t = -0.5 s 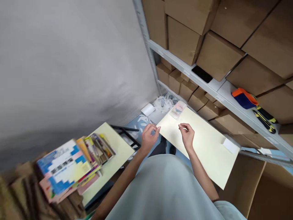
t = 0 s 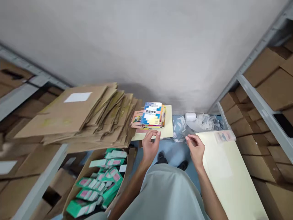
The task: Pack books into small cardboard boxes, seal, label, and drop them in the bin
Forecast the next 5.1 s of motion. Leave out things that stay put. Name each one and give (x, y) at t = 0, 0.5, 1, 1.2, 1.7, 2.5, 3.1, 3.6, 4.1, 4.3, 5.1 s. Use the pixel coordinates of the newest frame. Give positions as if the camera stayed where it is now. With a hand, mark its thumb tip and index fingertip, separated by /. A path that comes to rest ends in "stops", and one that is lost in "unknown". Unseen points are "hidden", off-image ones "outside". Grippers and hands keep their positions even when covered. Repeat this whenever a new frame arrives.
small cardboard box with a white label: (64, 111) (64, 111) (64, 111) (64, 111) (49, 124) (125, 112) (183, 130) (232, 175) (240, 180) (240, 181) (234, 178)
left hand: (159, 132)/(158, 139) (61, 147)/(70, 145) (45, 149)/(55, 143) (39, 149)/(52, 143) outside/(14, 148) (59, 146)/(81, 139) (158, 146)/(163, 139) (229, 169)/(223, 159) (239, 161)/(236, 158) (239, 159)/(237, 156) (238, 170)/(234, 161)
right hand: (186, 138)/(187, 138) (92, 135)/(99, 134) (51, 136)/(71, 140) (30, 138)/(58, 140) (14, 150)/(48, 153) (105, 128)/(118, 124) (195, 177)/(195, 173) outside outside outside (265, 213)/(267, 217)

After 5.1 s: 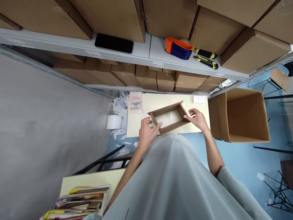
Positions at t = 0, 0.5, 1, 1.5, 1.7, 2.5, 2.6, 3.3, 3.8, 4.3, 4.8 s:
small cardboard box with a white label: (168, 118) (176, 114) (179, 112) (178, 112) stops
left hand: (159, 123)/(151, 121) (155, 119)/(154, 118) (162, 113)/(161, 112) (169, 123)/(167, 114) (166, 116)/(159, 102) (163, 111)/(161, 111) (163, 111)/(160, 109) (163, 110)/(159, 110) (164, 109)/(159, 108) (164, 109)/(159, 108) (162, 110)/(159, 103)
right hand: (186, 115)/(188, 113) (194, 112)/(195, 114) (192, 114)/(192, 115) (186, 124)/(186, 117) (192, 116)/(192, 110) (190, 112)/(190, 113) (190, 111)/(190, 112) (189, 109)/(190, 110) (188, 108)/(189, 109) (189, 108)/(189, 109) (190, 110)/(188, 109)

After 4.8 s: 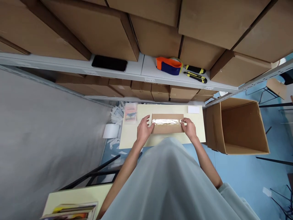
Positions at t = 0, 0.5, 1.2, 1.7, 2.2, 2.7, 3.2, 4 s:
orange and blue tape dispenser: (169, 65) (169, 65) (168, 66) (168, 90) (168, 113) (165, 125) (165, 135) (164, 138)
left hand: (153, 123)/(151, 116) (163, 92)/(164, 88) (165, 77)/(167, 71) (162, 105)/(162, 100) (164, 126)/(161, 122) (152, 131)/(151, 124) (147, 137)/(150, 132) (147, 139)/(151, 135)
right hand: (182, 122)/(181, 121) (180, 93)/(179, 90) (173, 71)/(171, 64) (168, 99)/(170, 93) (166, 125)/(165, 119) (160, 134)/(160, 129) (164, 145)/(165, 142) (164, 148)/(165, 145)

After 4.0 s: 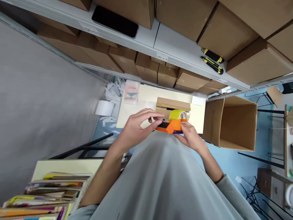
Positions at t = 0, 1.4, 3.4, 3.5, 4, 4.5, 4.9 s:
orange and blue tape dispenser: (173, 123) (169, 123) (178, 110) (179, 110) (196, 113) (208, 115) (207, 116)
left hand: (161, 120)/(164, 118) (157, 115)/(156, 118) (157, 107)/(158, 106) (159, 106)/(160, 105) (159, 104)/(160, 108) stops
right hand: (172, 133)/(173, 131) (168, 130)/(172, 127) (173, 114)/(181, 115) (172, 115)/(181, 116) (193, 117)/(200, 120) (208, 118)/(212, 121) (209, 119)/(210, 121)

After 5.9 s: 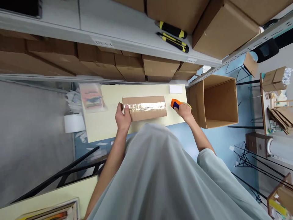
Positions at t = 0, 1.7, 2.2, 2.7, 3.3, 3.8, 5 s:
small cardboard box with a white label: (144, 108) (136, 106) (144, 107) stops
orange and blue tape dispenser: (179, 106) (119, 17) stops
left hand: (127, 106)/(125, 103) (118, 104)/(115, 96) (132, 104)/(125, 98) (123, 107)/(121, 98) (131, 120)/(128, 117) (122, 102)/(128, 106) (118, 112)/(116, 112)
right hand: (174, 108)/(178, 109) (167, 111)/(171, 106) (157, 102)/(159, 97) (166, 104)/(163, 99) (160, 118)/(160, 112) (161, 101)/(160, 103) (169, 108)/(170, 111)

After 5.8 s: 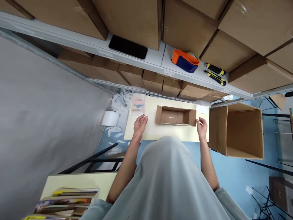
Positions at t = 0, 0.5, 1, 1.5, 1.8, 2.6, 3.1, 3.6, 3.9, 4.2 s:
pink book in a translucent sleeve: (138, 103) (138, 103) (137, 106) (138, 115) (164, 120) (185, 127) (181, 126) (172, 115) (169, 118) (168, 117)
left hand: (148, 117)/(145, 115) (131, 108)/(130, 106) (132, 107)/(131, 109) (130, 114)/(134, 112) (159, 120)/(159, 118) (186, 125)/(184, 122) (182, 125)/(179, 121) (166, 125)/(168, 122) (166, 127)/(168, 126) (166, 127)/(168, 127)
right hand: (197, 118)/(198, 118) (136, 113)/(138, 110) unknown

